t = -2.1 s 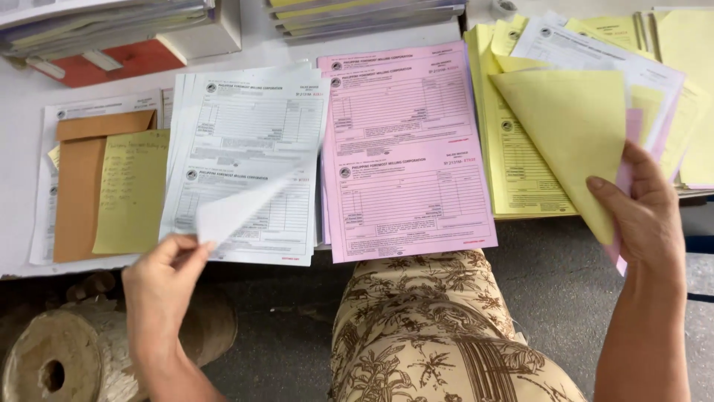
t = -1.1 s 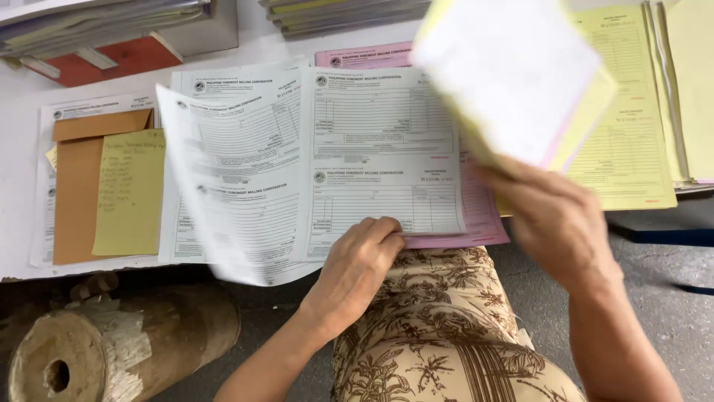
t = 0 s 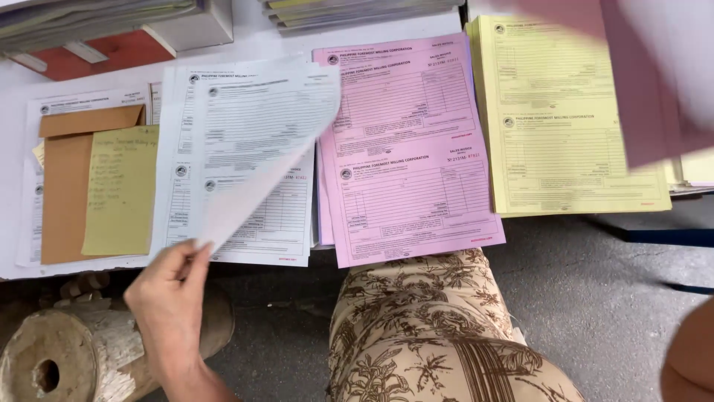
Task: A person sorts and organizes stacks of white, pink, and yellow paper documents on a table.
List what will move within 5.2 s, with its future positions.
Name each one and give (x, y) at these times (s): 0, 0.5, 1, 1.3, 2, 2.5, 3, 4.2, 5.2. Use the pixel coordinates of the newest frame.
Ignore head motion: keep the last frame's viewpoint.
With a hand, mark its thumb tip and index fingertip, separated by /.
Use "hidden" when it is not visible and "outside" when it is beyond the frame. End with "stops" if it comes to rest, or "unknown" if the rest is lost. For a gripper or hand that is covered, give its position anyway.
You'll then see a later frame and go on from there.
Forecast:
bundle of white, pink and yellow forms: (658, 73) (567, 121) (568, 115) (598, 83) (519, 86) (578, 118) (609, 98) (665, 74) (572, 105)
white invoice sheet: (262, 156) (349, 132) (361, 152) (363, 148) hidden hidden hidden hidden hidden
white invoice sheet: hidden (217, 169) (217, 169) (217, 169) (236, 168) (182, 177) (334, 165) hidden hidden
white invoice sheet: hidden hidden hidden hidden hidden (243, 169) (243, 169) (224, 159) (151, 142)
left hand: (203, 249)/(191, 238) (370, 255)/(378, 231) (363, 270)/(356, 255) (360, 259)/(358, 250) (233, 260)/(226, 223) (211, 243)/(203, 233) (367, 257)/(374, 239) (219, 268)/(219, 246) (172, 226)/(155, 207)
right hand: (658, 165)/(619, 151) (584, 220)/(583, 204) (611, 199)/(612, 195) (622, 146)/(611, 117) (593, 120)/(579, 93) (584, 232)/(592, 214) (623, 180)/(620, 160) (668, 189)/(669, 170) (603, 179)/(606, 164)

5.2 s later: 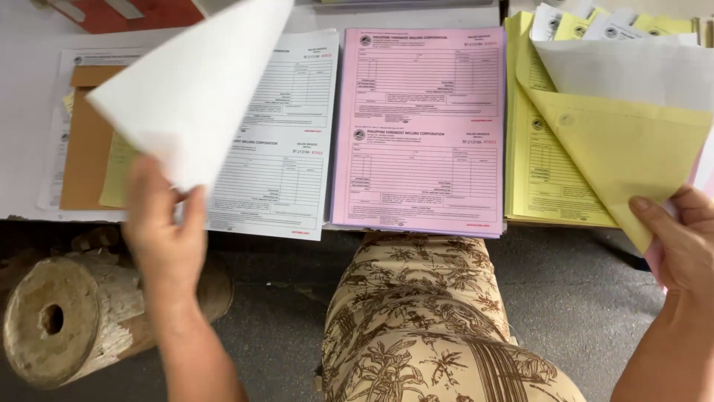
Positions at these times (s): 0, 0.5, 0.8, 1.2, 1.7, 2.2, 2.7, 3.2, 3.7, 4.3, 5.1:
bundle of white, pink and yellow forms: (619, 123) (632, 133) (621, 93) (379, 131) (387, 127) (396, 84) (424, 45) (464, 135) (483, 102) (651, 146) (641, 68)
white invoice sheet: (195, 95) (380, 114) (399, 138) hidden hidden hidden hidden hidden hidden hidden hidden
white invoice sheet: hidden hidden hidden hidden hidden (399, 181) (249, 114) (187, 103) (307, 94) (426, 138) (441, 147)
left hand: (205, 183)/(193, 160) (370, 196)/(385, 178) (376, 225)/(391, 211) (374, 205)/(403, 186) (355, 194)/(401, 167) (347, 200)/(350, 200) (204, 189)/(209, 172) (190, 157)/(145, 130) (353, 193)/(363, 178) (408, 235)/(402, 231) (428, 233)/(437, 225)
right hand: (639, 202)/(644, 187) (651, 197)/(668, 168) (539, 156)/(527, 143) (413, 207)/(411, 205) (422, 173)/(428, 180) (447, 122)/(444, 116) (494, 142)/(467, 118) (462, 234)/(461, 227) (542, 119)/(549, 87) (616, 244)/(615, 230) (585, 142)/(560, 123)

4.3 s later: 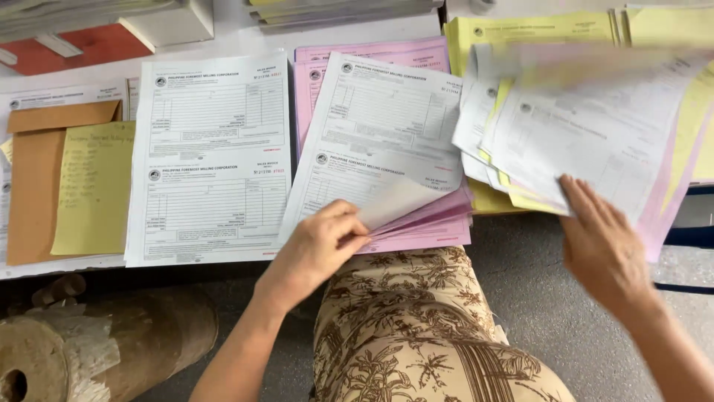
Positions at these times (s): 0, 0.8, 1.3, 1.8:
bundle of white, pink and yellow forms: (586, 128) (547, 63) (422, 115) (578, 73)
white invoice sheet: (374, 145) (389, 153) hidden hidden
white invoice sheet: (210, 159) (210, 159) (176, 171) (197, 148)
left hand: (370, 243)/(364, 240) (387, 238)/(394, 230) (232, 269)/(224, 215) (176, 231)/(167, 226)
right hand: (568, 224)/(566, 211) (511, 137)/(486, 121) (481, 137)/(483, 85) (581, 140)/(588, 110)

